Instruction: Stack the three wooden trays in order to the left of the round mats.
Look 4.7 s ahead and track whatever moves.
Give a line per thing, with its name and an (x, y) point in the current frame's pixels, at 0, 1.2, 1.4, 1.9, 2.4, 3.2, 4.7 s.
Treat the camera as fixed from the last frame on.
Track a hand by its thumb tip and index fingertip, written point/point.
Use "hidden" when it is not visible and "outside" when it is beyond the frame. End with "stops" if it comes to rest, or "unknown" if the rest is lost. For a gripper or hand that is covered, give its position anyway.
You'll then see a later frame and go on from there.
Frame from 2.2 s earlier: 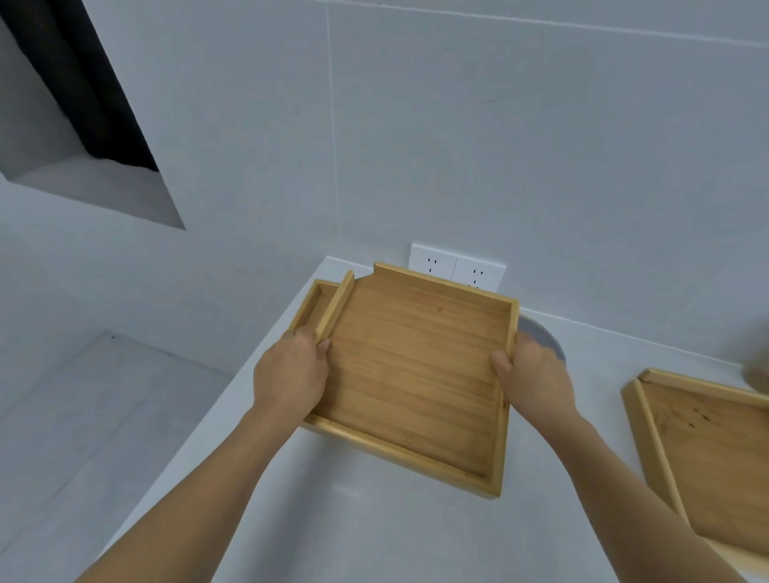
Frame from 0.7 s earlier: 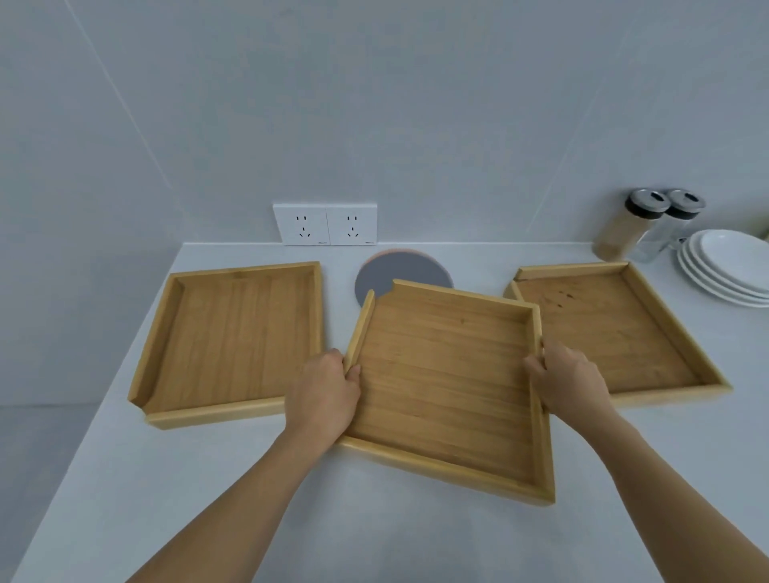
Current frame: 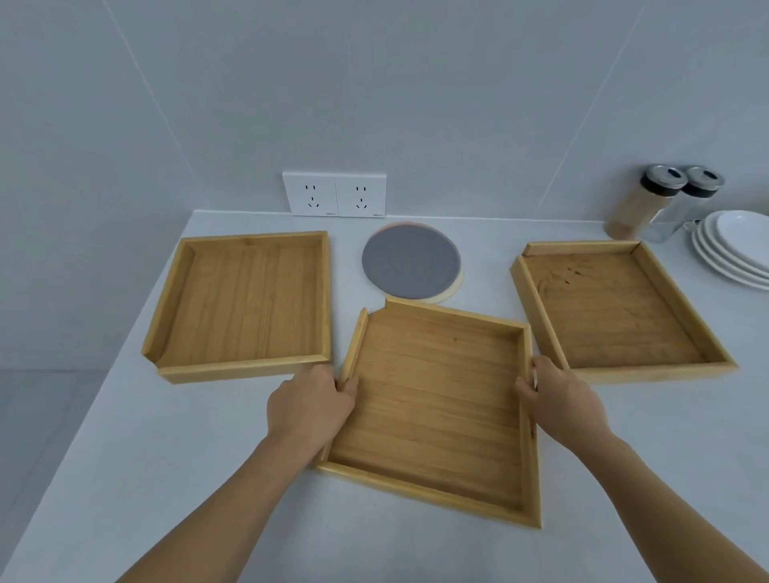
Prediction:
clean square wooden tray: (435, 406) (466, 412) (466, 412) (466, 412) (466, 412) (466, 412) (426, 389)
clean square wooden tray: (246, 303) (254, 306) (252, 309) (233, 337) (254, 323) (266, 316) (219, 266)
left hand: (355, 367)/(335, 392) (224, 352)/(244, 375) (208, 353)/(228, 376) (112, 331)/(91, 356) (156, 270)/(129, 288) (189, 251)/(165, 272) (366, 380)/(323, 364)
right hand: (518, 371)/(530, 378) (347, 262)/(353, 265) (334, 252)/(339, 256) (294, 240)/(307, 231) (324, 243)/(324, 253) (324, 235)/(331, 229) (509, 389)/(542, 362)

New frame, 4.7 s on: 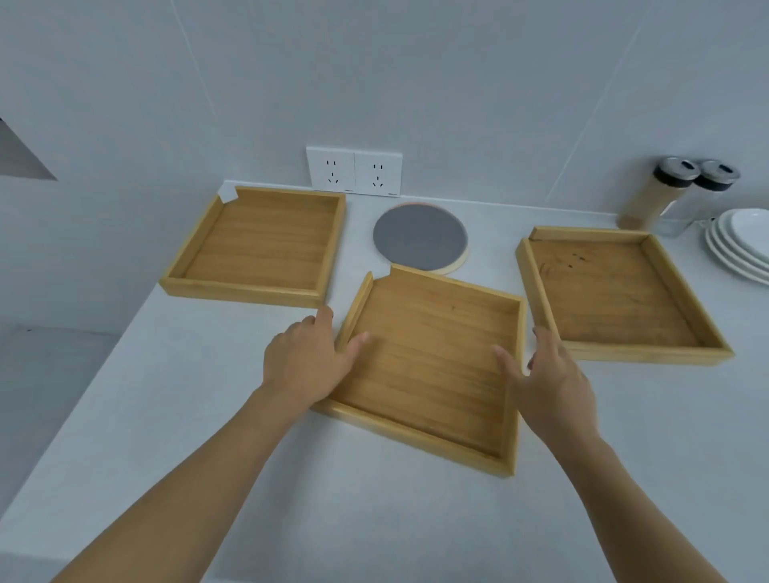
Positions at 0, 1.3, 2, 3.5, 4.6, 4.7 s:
clean square wooden tray: (427, 364) (306, 249) (262, 236) stops
scuffed square wooden tray: (616, 295) (616, 295) (616, 295) (616, 295) (437, 225) (399, 221)
left hand: (365, 328)/(328, 315) (200, 228)/(188, 241) (192, 210)/(167, 211) (569, 258)/(524, 236) (363, 188)/(355, 184) (323, 182)/(315, 178)
right hand: (497, 347)/(533, 328) (366, 239)/(374, 248) (322, 219)/(354, 212) (692, 287)/(729, 280) (533, 221)/(557, 238) (491, 215)/(513, 230)

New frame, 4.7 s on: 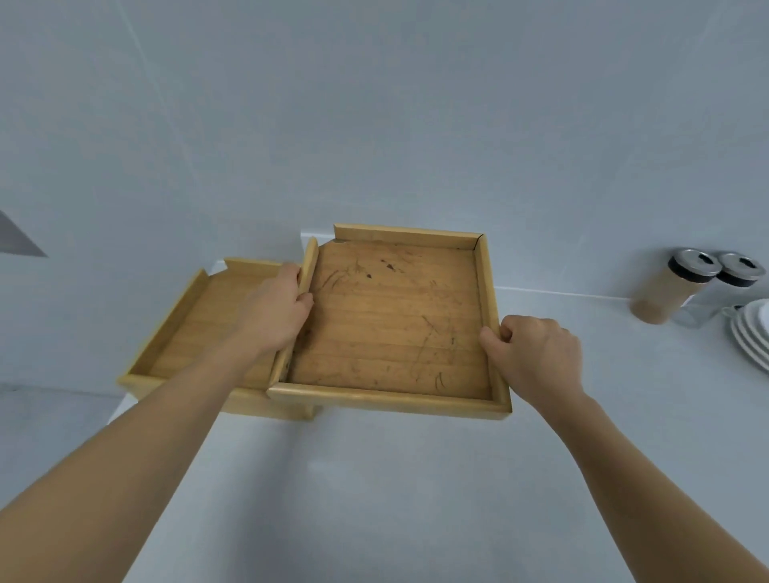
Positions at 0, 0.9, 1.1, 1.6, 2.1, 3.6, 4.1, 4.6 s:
clean square wooden tray: (216, 329) (216, 329) (216, 329) (228, 399) (243, 371) (204, 358) stops
clean square wooden tray: (258, 411) (258, 411) (258, 411) (221, 407) (237, 378) (203, 369) stops
scuffed square wooden tray: (393, 320) (243, 317) (244, 319) (245, 318) (258, 298) (229, 290) stops
left hand: (309, 287)/(301, 281) (174, 280)/(171, 275) (110, 307)/(131, 281) (170, 404)/(163, 357) (189, 374)/(182, 340) (98, 263)/(68, 221) (317, 273)/(288, 207) (431, 315)/(389, 244)
right hand: (493, 327)/(518, 351) (315, 313)/(326, 337) (343, 317)/(345, 342) (282, 417)/(302, 364) (293, 380)/(311, 339) (330, 337)/(380, 271) (404, 324)/(463, 248) (489, 341)/(536, 271)

